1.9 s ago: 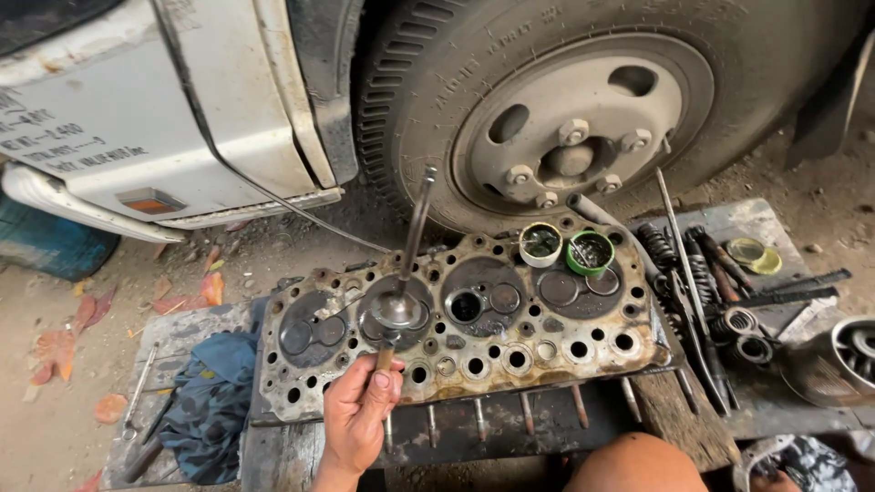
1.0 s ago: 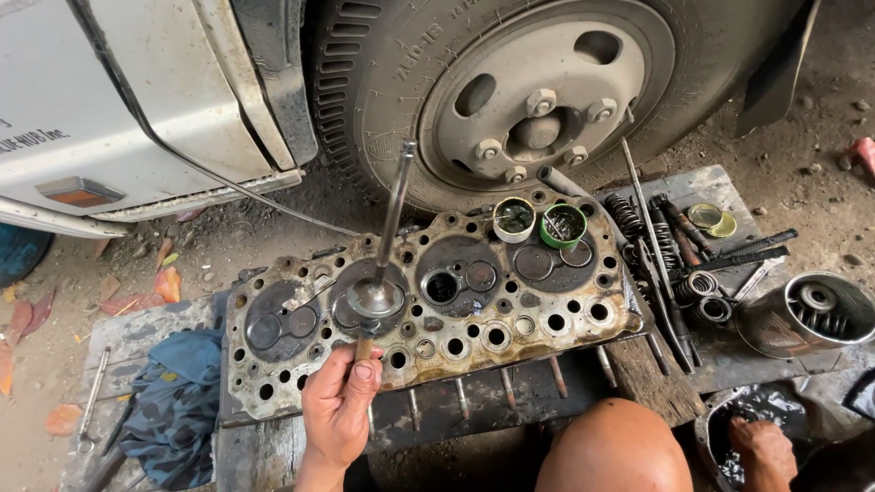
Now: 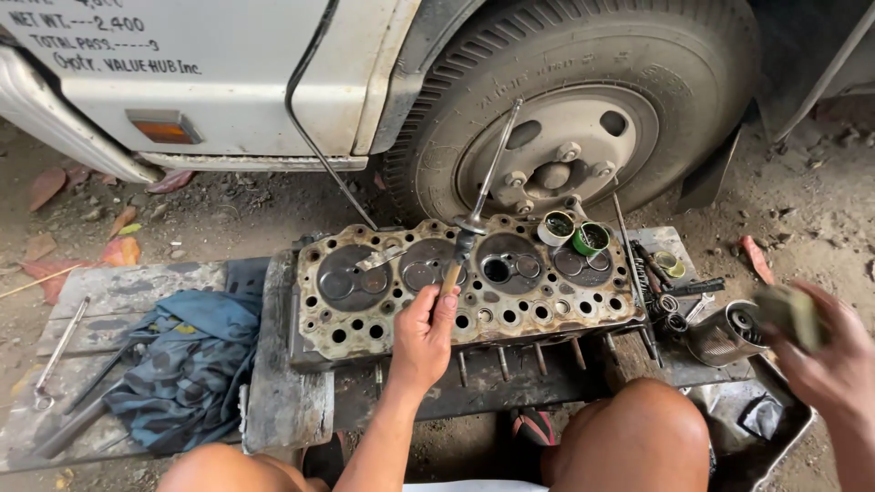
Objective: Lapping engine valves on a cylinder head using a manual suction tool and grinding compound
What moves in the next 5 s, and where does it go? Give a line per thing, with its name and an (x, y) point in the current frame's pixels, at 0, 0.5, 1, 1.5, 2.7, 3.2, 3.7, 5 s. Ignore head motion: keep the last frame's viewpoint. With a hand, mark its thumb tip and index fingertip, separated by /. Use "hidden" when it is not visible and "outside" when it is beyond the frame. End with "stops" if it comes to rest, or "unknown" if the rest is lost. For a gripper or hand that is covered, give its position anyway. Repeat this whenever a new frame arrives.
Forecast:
engine valve on wooden-handled suction lapping tool: (472, 225) (436, 224) (447, 229) (438, 224) (438, 229) (439, 232) (440, 230) (474, 233)
dirty greenish sponge: (789, 317) (465, 263) (498, 274) (526, 274) (478, 269) (512, 234) (501, 279) (567, 226)
left hand: (455, 300)/(461, 297) (431, 296)/(446, 294) (437, 300)/(448, 296) (431, 300)/(444, 295) (433, 299)/(447, 295) (434, 300)/(449, 297) (435, 301)/(449, 297) (463, 307)/(481, 303)
right hand: (760, 341)/(782, 290) (476, 287)/(470, 255) (517, 281)/(515, 278) (540, 250)/(534, 254) (487, 293)/(484, 266) (533, 251)/(517, 245) (520, 270)/(504, 277) (588, 213)/(561, 197)

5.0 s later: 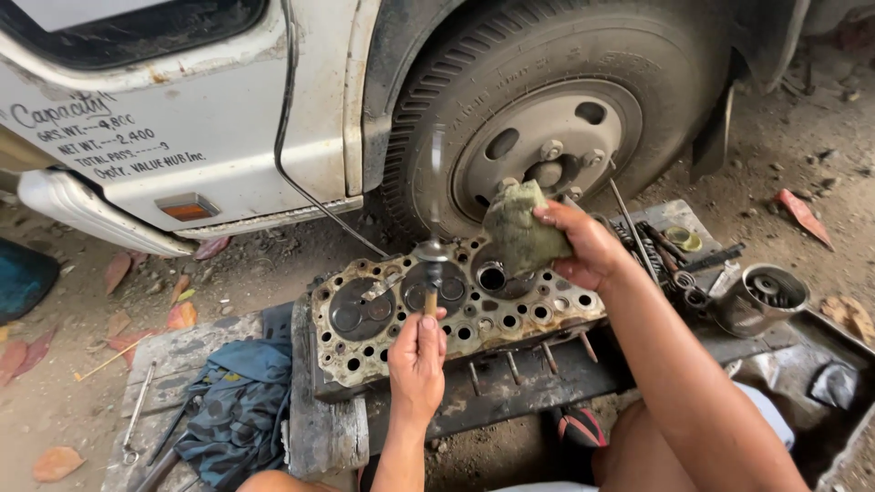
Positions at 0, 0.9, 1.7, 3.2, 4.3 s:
engine valve on wooden-handled suction lapping tool: (432, 251) (455, 247) (455, 256) (466, 311) (453, 295)
dirty greenish sponge: (524, 230) (483, 257) (484, 267) (474, 295) (473, 302)
left hand: (430, 323)/(449, 315) (419, 305)/(406, 301) (422, 304)/(407, 306) (456, 371)/(476, 382) (429, 351)/(417, 344)
right hand: (538, 216)/(516, 202) (478, 288)/(465, 276) (486, 286)/(468, 261) (498, 300)/(462, 287) (488, 306)/(486, 298)

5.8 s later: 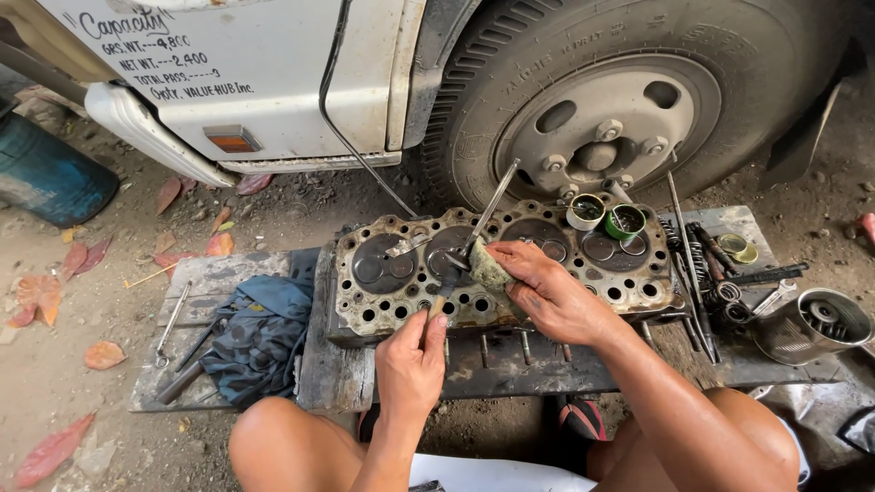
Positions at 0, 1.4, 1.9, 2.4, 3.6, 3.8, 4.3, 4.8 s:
engine valve on wooden-handled suction lapping tool: (459, 258) (509, 357) (500, 359) (491, 360) (498, 364) (507, 347) (652, 279) (672, 271)
dirty greenish sponge: (489, 267) (518, 243) (676, 172) hidden hidden hidden hidden hidden
left hand: (441, 320)/(438, 318) (482, 386)/(500, 377) (485, 394)/(511, 405) (476, 395)/(506, 409) (474, 395)/(493, 391) (489, 384)/(505, 377) (562, 300)/(567, 287) (569, 206)/(562, 209)
right hand: (519, 292)/(478, 255) (539, 267)/(517, 230) (692, 209)/(696, 148) (817, 428)/(825, 436) unknown

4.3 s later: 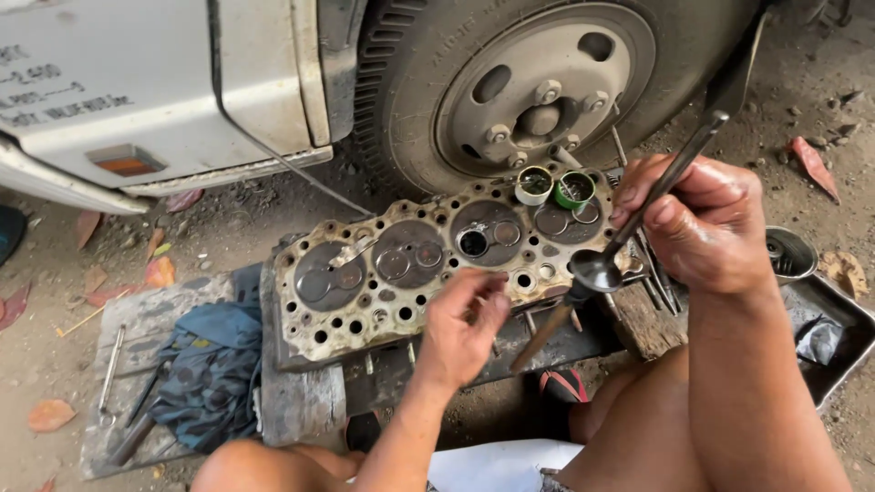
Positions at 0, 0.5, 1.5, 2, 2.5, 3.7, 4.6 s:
engine valve on wooden-handled suction lapping tool: (596, 271) (619, 249) (606, 241) (595, 244) (589, 244) (546, 271) (549, 269)
thin compound applicator stick: hidden (526, 181) (529, 184) (519, 184) (512, 182) (517, 293) (516, 293)
left hand: (512, 296)/(516, 279) (512, 184)/(506, 188) (506, 182)/(507, 185) (501, 192)/(507, 203) (495, 186)/(505, 208) (504, 308)/(497, 311) (499, 307)/(496, 310)
right hand: (656, 212)/(634, 203) (654, 194)/(641, 192) (633, 182)/(620, 188) (624, 181)/(612, 187) (618, 181)/(606, 187) (560, 215)/(546, 222) (567, 206)/(551, 212)

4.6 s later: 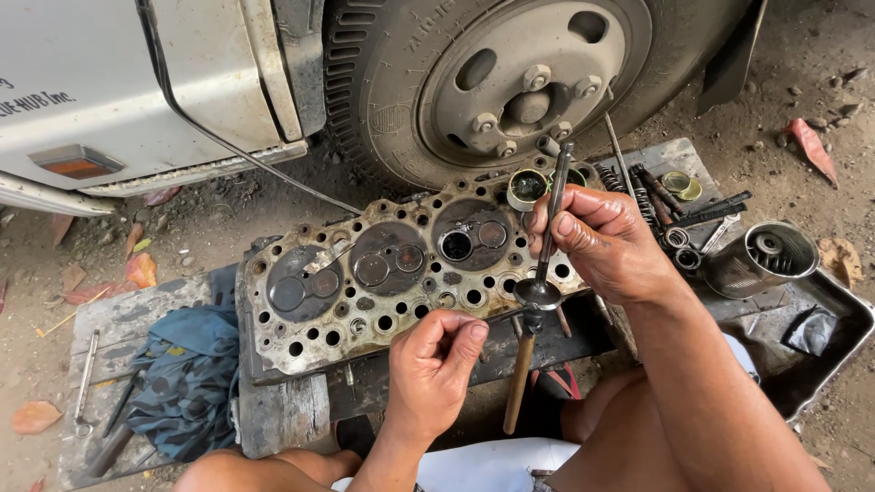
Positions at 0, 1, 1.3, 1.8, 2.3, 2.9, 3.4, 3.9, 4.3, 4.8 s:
engine valve on wooden-handled suction lapping tool: (537, 292) (538, 292) (536, 292) (537, 290) (541, 291) (584, 268) stops
thin compound applicator stick: (502, 316) (504, 318) (503, 319) (509, 321) (506, 318) (514, 198) (513, 195) stops
left hand: (484, 331)/(480, 334) (483, 330)/(479, 332) (486, 335)/(479, 337) (496, 340)/(486, 341) (485, 332)/(477, 334) (493, 201)/(493, 211) (507, 182)/(510, 189) (500, 199)/(496, 200) (493, 194)/(501, 206) (486, 191)/(501, 213)
right hand: (557, 224)/(540, 228) (571, 219)/(550, 224) (568, 222)/(549, 226) (570, 223)/(552, 229) (571, 223)/(555, 229) (629, 195)/(613, 203) (629, 191)/(605, 201) (625, 191)/(602, 200) stops

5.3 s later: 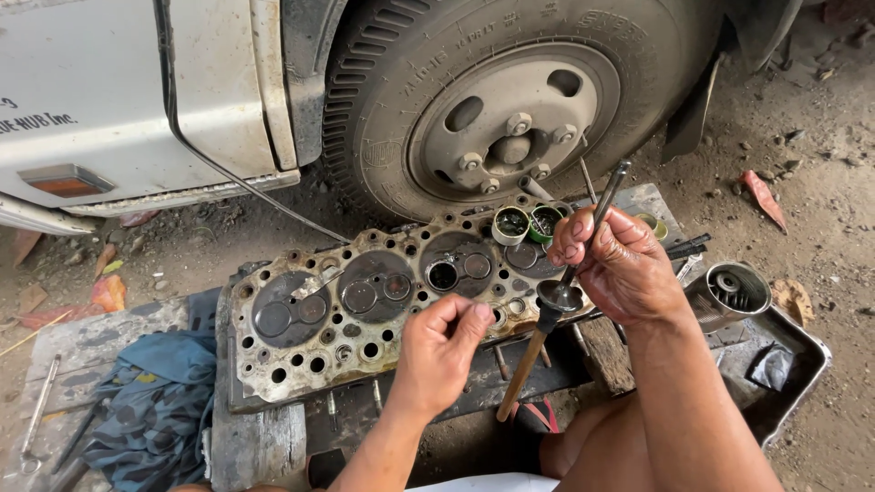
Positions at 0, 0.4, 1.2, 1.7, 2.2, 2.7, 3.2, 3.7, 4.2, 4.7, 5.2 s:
engine valve on wooden-handled suction lapping tool: (559, 295) (554, 299) (557, 304) (558, 311) (561, 316) (540, 322) (513, 321) stops
thin compound applicator stick: (513, 299) (517, 315) (515, 313) (523, 321) (517, 311) (499, 329) (482, 348) (487, 346) (478, 346) (496, 350) (480, 350)
left hand: (489, 311)/(492, 331) (496, 324)/(500, 340) (493, 324)/(501, 341) (503, 329)/(506, 350) (499, 319)/(503, 339) (473, 336)/(481, 357) (463, 358)/(466, 373) (470, 360)/(464, 366) (459, 359)/(453, 361) (483, 368)/(473, 371) (467, 363)/(459, 363)
right hand: (601, 232)/(583, 239) (595, 236)/(576, 244) (600, 239)/(585, 250) (605, 240)/(596, 254) (614, 250)/(604, 258) (571, 262)/(560, 250) (509, 274)/(521, 270) (509, 269)/(513, 263) (512, 266)/(511, 257) (512, 263)/(516, 255) (517, 263)/(515, 249)

